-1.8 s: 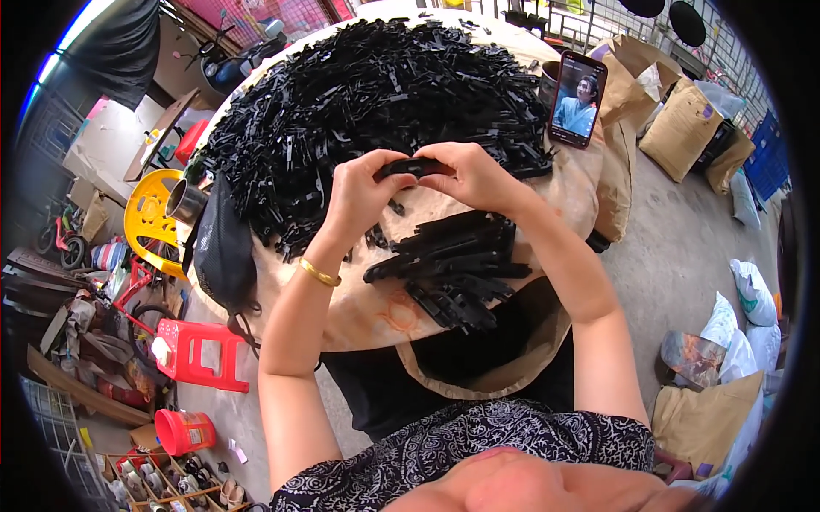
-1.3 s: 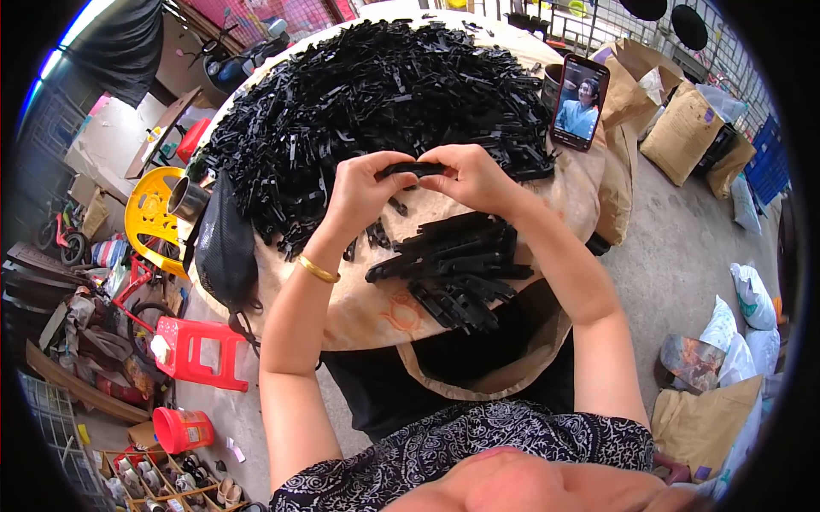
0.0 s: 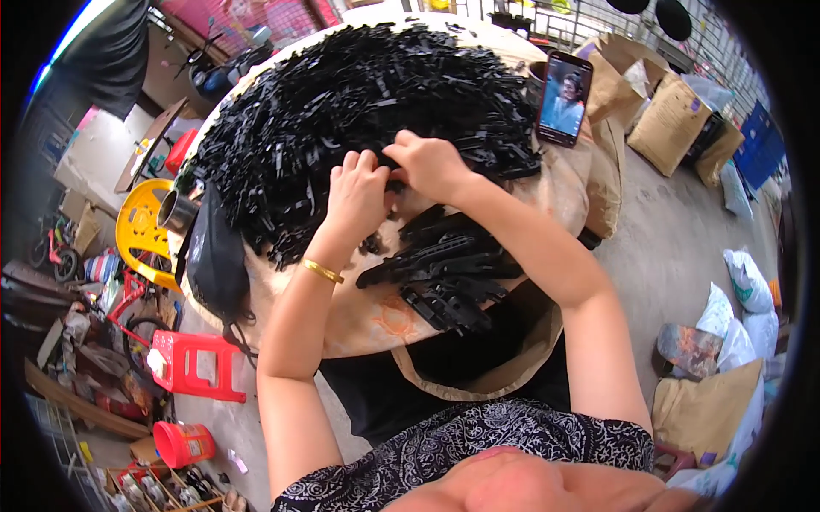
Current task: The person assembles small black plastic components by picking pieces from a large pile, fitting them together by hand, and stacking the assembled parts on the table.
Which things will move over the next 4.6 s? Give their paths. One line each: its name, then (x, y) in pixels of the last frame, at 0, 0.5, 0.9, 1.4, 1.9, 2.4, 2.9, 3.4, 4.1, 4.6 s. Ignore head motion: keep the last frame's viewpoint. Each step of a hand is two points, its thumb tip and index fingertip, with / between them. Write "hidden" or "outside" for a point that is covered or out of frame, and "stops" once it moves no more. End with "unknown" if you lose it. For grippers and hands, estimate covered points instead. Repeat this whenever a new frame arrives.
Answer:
black plastic clip: hidden (397, 185) (375, 161) (386, 164) (390, 163) (402, 170) (398, 173) (427, 225) (421, 221) (421, 221)
left hand: (385, 194)/(385, 180) (384, 196)/(392, 179) (385, 155)/(381, 147) (378, 148)/(387, 150) (388, 172)/(388, 157) (396, 184)/(393, 159) (399, 185)/(398, 164) (425, 245)/(432, 221) (378, 152)/(383, 146) (363, 143)/(361, 117)
right hand: (395, 173)/(392, 157) (413, 143)/(417, 138) (423, 138)/(417, 129) (400, 169)/(391, 159) (400, 172)/(394, 154) (412, 184)/(401, 159) (412, 180)/(407, 165) (455, 180)/(435, 174) (427, 155)/(418, 142) (419, 141)/(412, 128)

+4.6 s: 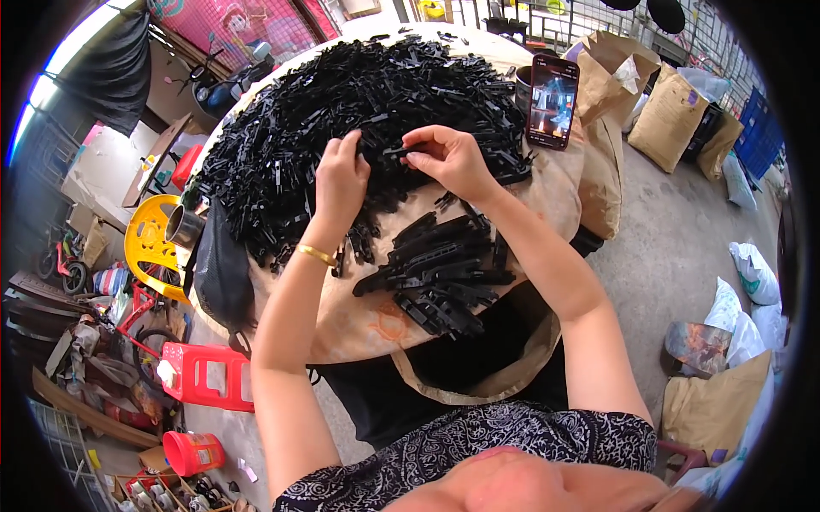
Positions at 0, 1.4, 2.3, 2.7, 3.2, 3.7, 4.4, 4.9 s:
black plastic clip: (360, 148) (392, 184) (414, 228) (414, 228) (414, 228) (414, 228) (414, 228) hidden
black plastic clip: hidden hidden (373, 166) (382, 171) (381, 170) (393, 170) (396, 173) (406, 208)
left hand: (357, 156)/(354, 132) (386, 193)/(383, 175) (373, 168)/(365, 162) (383, 180)/(388, 165) (384, 167)/(384, 157) (387, 179)/(384, 157) (391, 183)/(391, 168) (398, 217)/(392, 207)
right hand: (410, 152)/(402, 140) (410, 155)/(404, 158) (418, 159)/(409, 144) (401, 165)/(385, 155) (402, 176)/(389, 164) (402, 194)/(398, 160) (407, 185)/(407, 165) (480, 190)/(477, 180)

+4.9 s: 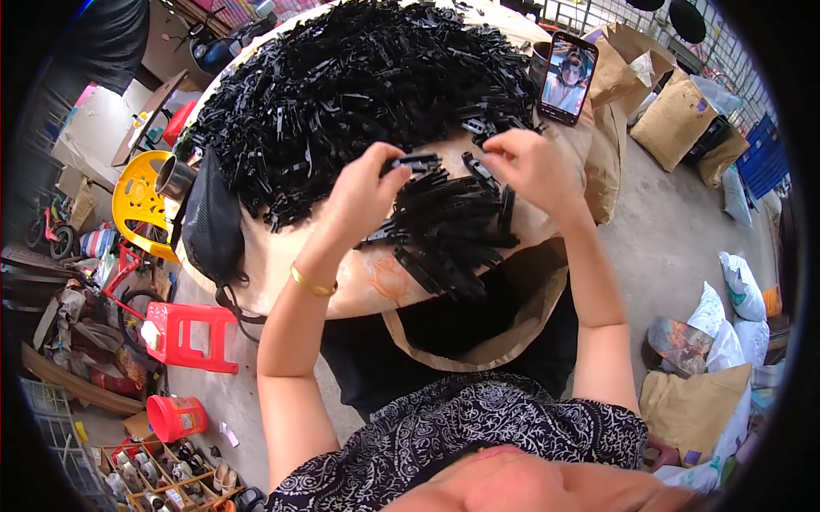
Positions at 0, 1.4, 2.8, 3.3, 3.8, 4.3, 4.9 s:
black plastic clip: hidden hidden hidden (371, 123) (369, 121) (398, 134) (407, 141)
left hand: (404, 172)/(397, 162) (501, 254)/(483, 203) (413, 184)/(416, 170) (376, 127)/(379, 120) (364, 113)/(377, 116) (385, 141)/(394, 135) (388, 138)/(396, 126)
right hand: (490, 153)/(487, 143) (541, 249)/(542, 244) (438, 108)/(452, 91) (437, 105)/(449, 93) (434, 93)/(443, 92) (415, 122)/(407, 118) (409, 147)/(400, 134)

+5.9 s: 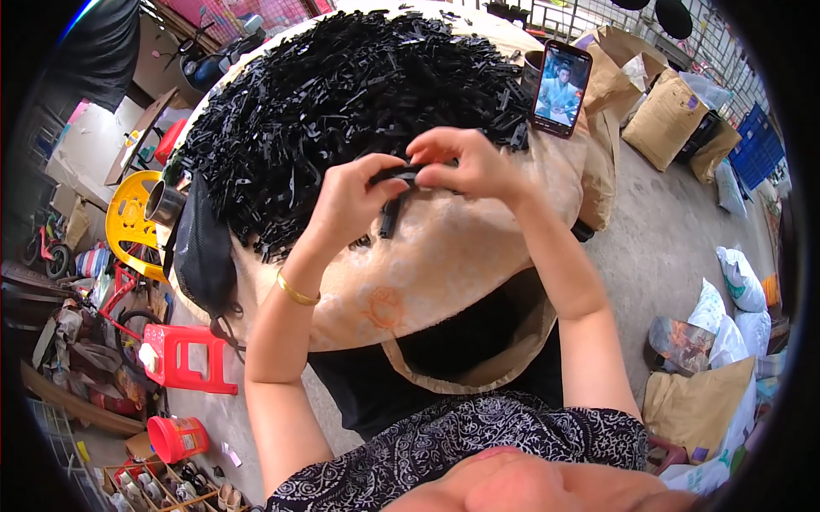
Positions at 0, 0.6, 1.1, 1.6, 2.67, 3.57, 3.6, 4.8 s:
black plastic clip: (398, 175) (456, 271) stops
black plastic clip: hidden hidden (383, 154) (385, 164) (401, 175) (436, 252) stops
left hand: (401, 186)/(399, 167) (405, 199)/(394, 190) (370, 152)/(381, 149) (387, 173)/(389, 162) (410, 186)/(408, 166) (400, 213)/(378, 211) (400, 215)/(379, 213) (383, 166)/(385, 142)
right hand: (416, 172)/(410, 155) (433, 129)/(436, 122) (398, 167)/(388, 156) (396, 173)/(391, 157) (437, 141)/(422, 127) (455, 159)/(458, 151) (457, 160)/(458, 153) (401, 170)/(397, 146)

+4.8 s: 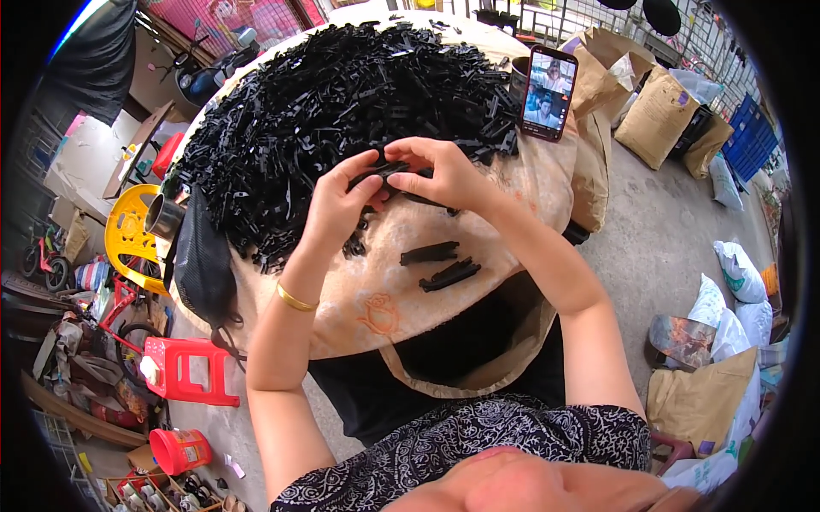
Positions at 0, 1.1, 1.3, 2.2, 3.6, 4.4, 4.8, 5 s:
black plastic clip: (387, 166) (416, 195) (434, 251) stops
black plastic clip: hidden hidden hidden (381, 174) (398, 174) (431, 240) stops
black plastic clip: hidden hidden hidden hidden hidden hidden (377, 181) (352, 168)
left hand: (376, 176)/(378, 152) (418, 205)/(418, 191) (435, 235)/(435, 220) (370, 160)/(381, 158) (391, 184)/(387, 163) (393, 199)/(385, 196) (372, 174)/(366, 173) (343, 156)/(352, 151)
right hand: (393, 179)/(389, 156) (440, 174)/(431, 164) (455, 170)/(456, 160) (405, 171)/(392, 160) (406, 187)/(403, 168) (427, 169)/(439, 160) (412, 186)/(416, 171) (415, 204)/(410, 190)

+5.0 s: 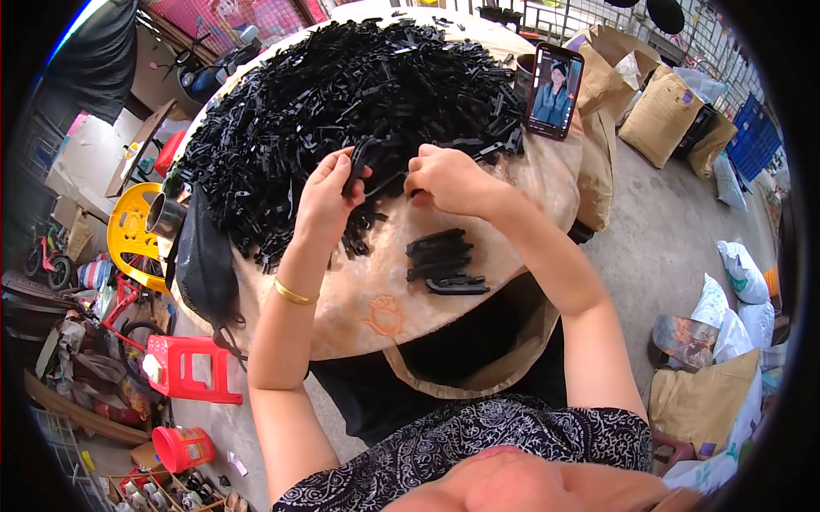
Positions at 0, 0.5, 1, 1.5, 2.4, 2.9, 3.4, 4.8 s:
black plastic clip: (356, 166) (404, 170) (392, 176) (387, 169) (399, 172) (397, 170) (432, 228) (432, 228)
left hand: (346, 154)/(356, 150) (407, 185)/(406, 173) (382, 170)/(393, 161) (387, 172)/(386, 155) (395, 184)/(390, 165) (396, 178)/(394, 159) (414, 190)/(402, 178) (390, 167)/(389, 149)
right hand: (420, 203)/(414, 188) (404, 152)/(390, 147) (395, 165)/(397, 161) (399, 170)/(401, 162) (409, 188)/(405, 165) (415, 179)/(409, 161) (429, 148)/(432, 138) (412, 154)/(401, 145)

